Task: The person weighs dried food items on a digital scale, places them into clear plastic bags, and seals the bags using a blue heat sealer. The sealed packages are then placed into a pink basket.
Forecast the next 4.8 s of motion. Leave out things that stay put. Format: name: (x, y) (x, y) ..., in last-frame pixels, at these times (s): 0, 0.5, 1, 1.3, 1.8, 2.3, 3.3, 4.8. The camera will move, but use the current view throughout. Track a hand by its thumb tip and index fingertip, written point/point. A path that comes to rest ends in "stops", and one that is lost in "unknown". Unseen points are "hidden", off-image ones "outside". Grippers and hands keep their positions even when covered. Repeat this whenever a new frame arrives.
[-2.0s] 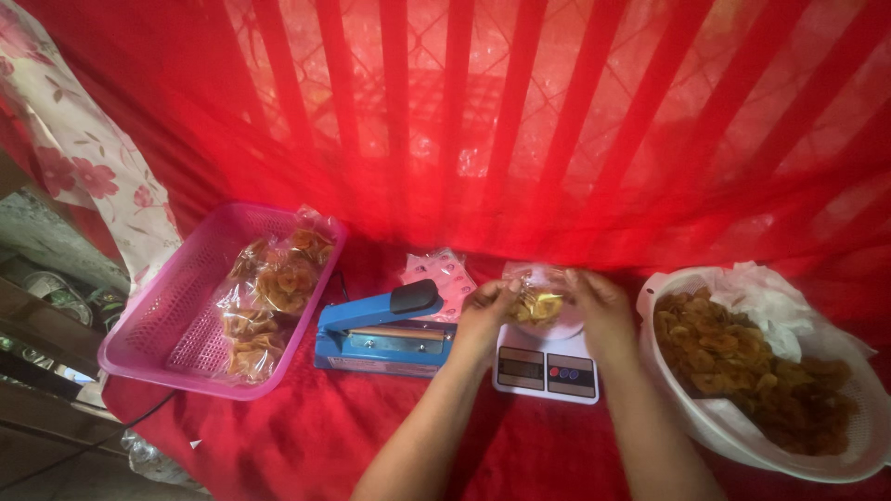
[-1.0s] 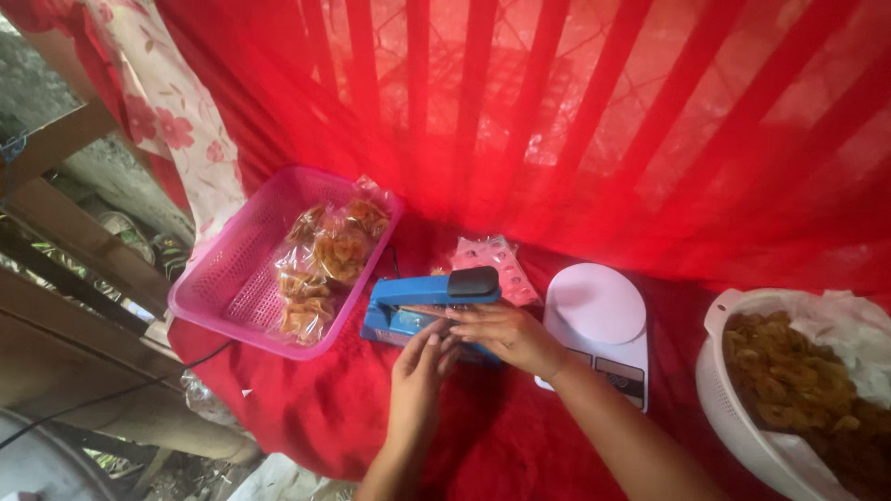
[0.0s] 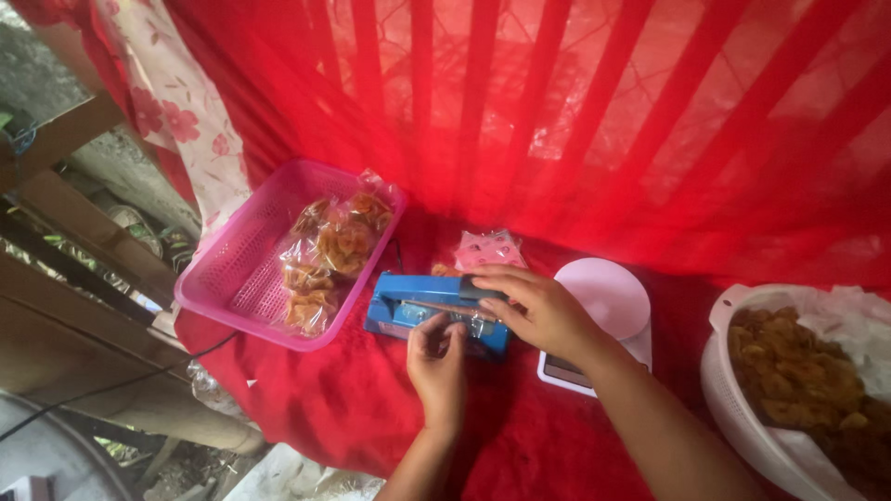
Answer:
clear plastic bag filled with dried chips: (445, 273) (448, 274) (450, 274) (452, 274) (455, 276) (454, 272) (456, 267) (631, 305)
left hand: (460, 327)/(446, 318) (461, 328)/(447, 319) (463, 330)/(447, 321) (464, 329)/(449, 322) (447, 329)/(457, 333) (464, 319)/(474, 329) (467, 317)/(475, 327) (609, 293)/(620, 287)
right hand: (487, 303)/(472, 279) (493, 315)/(479, 291) (497, 314)/(483, 291) (500, 316)/(485, 294) (498, 316)/(487, 298) (517, 304)/(489, 296) (517, 301)/(489, 292) (611, 306)/(603, 292)

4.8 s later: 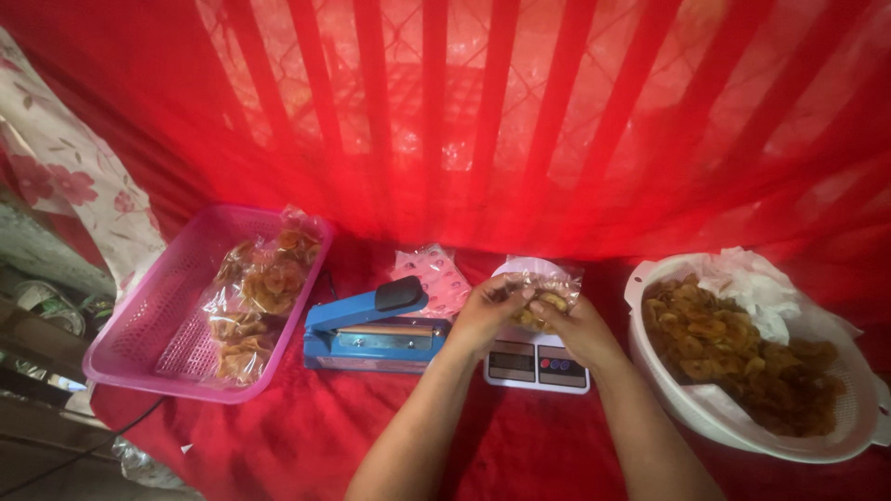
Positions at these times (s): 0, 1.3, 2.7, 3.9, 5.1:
clear plastic bag filled with dried chips: (542, 302) (230, 255) stops
small clear plastic bag: hidden hidden (588, 219) (582, 247) (593, 284)
left hand: (526, 293)/(535, 286) (462, 269)/(459, 251) (537, 225)/(549, 223) (558, 255)/(563, 248) (586, 292)/(584, 288)
right hand: (534, 304)/(525, 292) (494, 321)/(485, 310) (616, 235)/(609, 230) (599, 260)/(590, 230) (665, 263)/(661, 261)

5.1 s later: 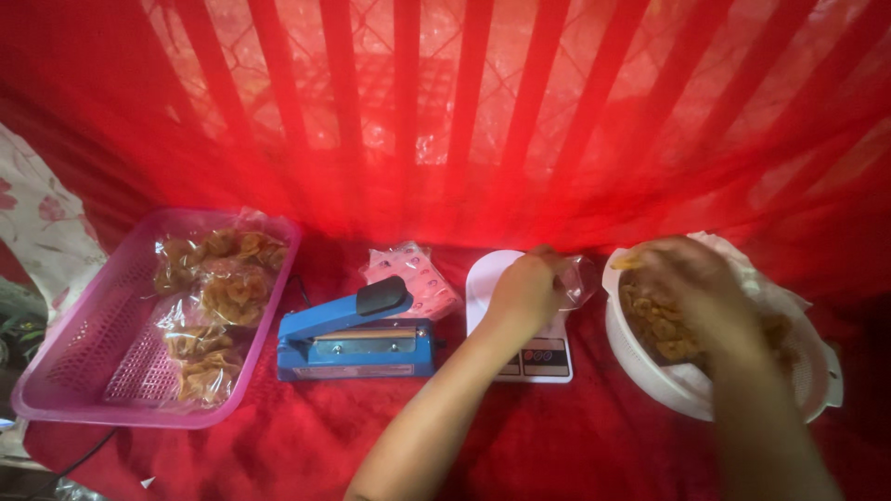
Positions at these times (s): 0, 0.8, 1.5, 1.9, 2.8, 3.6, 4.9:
small clear plastic bag: (572, 281) (552, 263) (562, 271) (556, 266) (572, 289) (565, 276) (554, 275)
left hand: (565, 289)/(563, 285) (536, 272)/(554, 247) (543, 283)/(559, 254) (534, 280)/(554, 257) (589, 303)/(579, 280) (546, 288)/(559, 260) (538, 283)/(550, 261)
right hand: (641, 258)/(635, 256) (666, 293)/(662, 289) (697, 298)/(681, 286) (720, 307)/(713, 298) (589, 290)/(577, 280) (730, 343)/(740, 345) (714, 315)/(715, 304)

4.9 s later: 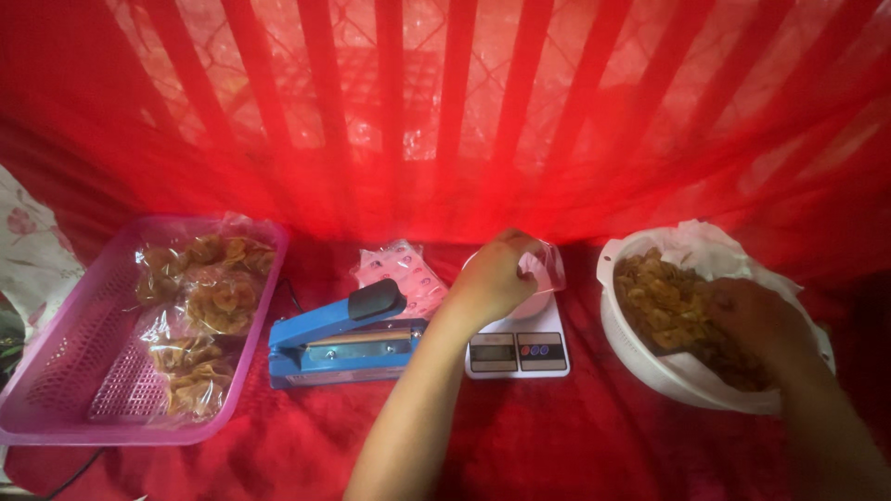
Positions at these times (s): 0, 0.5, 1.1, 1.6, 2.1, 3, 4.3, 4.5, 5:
small clear plastic bag: (544, 269) (557, 278) (563, 293) (541, 270) (546, 270) (547, 280) (557, 280) (561, 288) (535, 274)
left hand: (529, 278)/(540, 254) (543, 291)/(557, 264) (565, 312)/(559, 292) (527, 273)/(538, 251) (530, 275)/(542, 255) (545, 283)/(550, 262) (554, 289)/(565, 259) (562, 294)/(576, 273) (534, 276)/(552, 248)
right hand: (702, 302)/(702, 291) (724, 300)/(717, 283) (602, 300)/(578, 279) (721, 323)/(708, 304) (734, 301)/(723, 296) (558, 278)/(543, 278) (675, 281)/(675, 275) (581, 280)/(577, 272) (569, 276)/(557, 261)

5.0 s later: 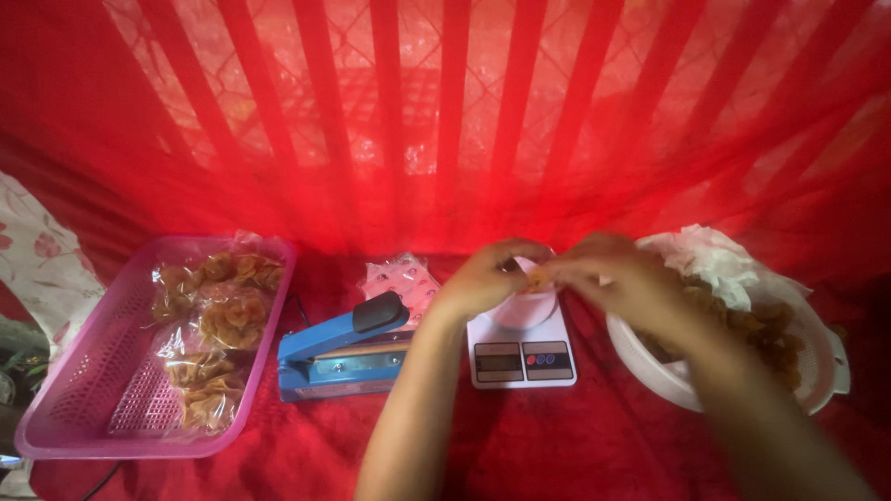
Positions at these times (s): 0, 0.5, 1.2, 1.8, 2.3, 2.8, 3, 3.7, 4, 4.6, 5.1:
small clear plastic bag: (533, 280) (527, 270) (546, 279) (550, 280) (543, 277) (561, 286) (565, 293) (547, 274) (561, 283) (553, 284) (544, 284)
left hand: (532, 282)/(549, 254) (527, 273)/(536, 244) (545, 282)/(557, 259) (549, 288)/(564, 263) (540, 282)/(553, 254) (558, 301)/(564, 274) (559, 297)/(576, 278) (544, 284)/(556, 256) (558, 293)/(564, 266) (567, 288)/(569, 276) (554, 282)/(563, 266)
right hand: (565, 280)/(553, 266) (698, 326)/(692, 318) (670, 305)/(665, 296) (586, 282)/(576, 269) (672, 349)/(679, 343) (688, 299)/(683, 294) (646, 279)/(637, 274) (673, 332)/(664, 306) (678, 299)/(678, 291) (575, 281)/(564, 267) (568, 276)/(559, 264)

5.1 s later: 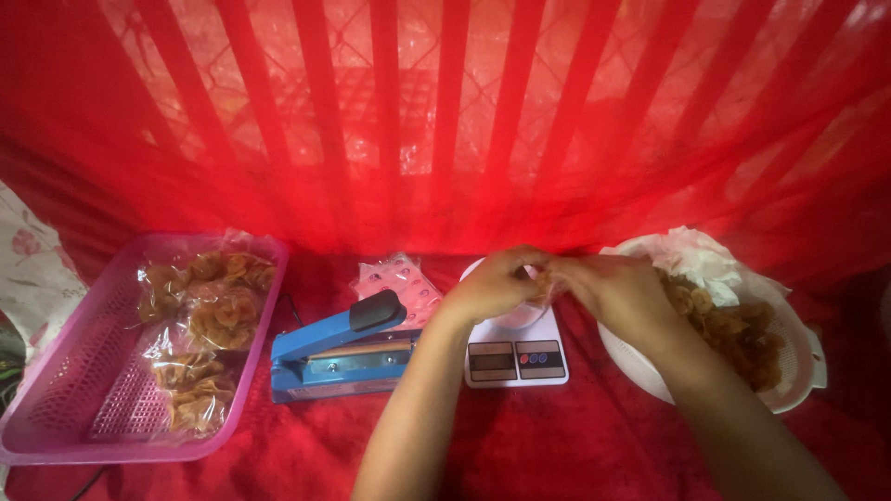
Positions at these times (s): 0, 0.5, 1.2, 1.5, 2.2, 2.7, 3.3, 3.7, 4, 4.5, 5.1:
small clear plastic bag: (539, 287) (523, 279) (517, 278) (522, 278) (552, 294) (542, 289) (539, 286) (555, 302) (531, 285) stops
left hand: (549, 284)/(557, 269) (504, 269)/(531, 246) (516, 281)/(532, 261) (523, 277)/(535, 253) (542, 302)/(555, 274) (536, 289)/(552, 264) (534, 289)/(548, 261) (550, 303)/(566, 278) (523, 285)/(540, 265) (515, 282)/(533, 261) (522, 281)/(541, 258)
right hand: (562, 279)/(554, 267) (545, 299)/(536, 295) (619, 325)/(610, 304) (687, 323)/(679, 306) (623, 287)/(614, 279) (606, 275)/(603, 263) (677, 304)/(676, 299) (592, 288)/(574, 272) (623, 268)/(610, 252) (669, 296)/(669, 305) (659, 328)/(649, 307)

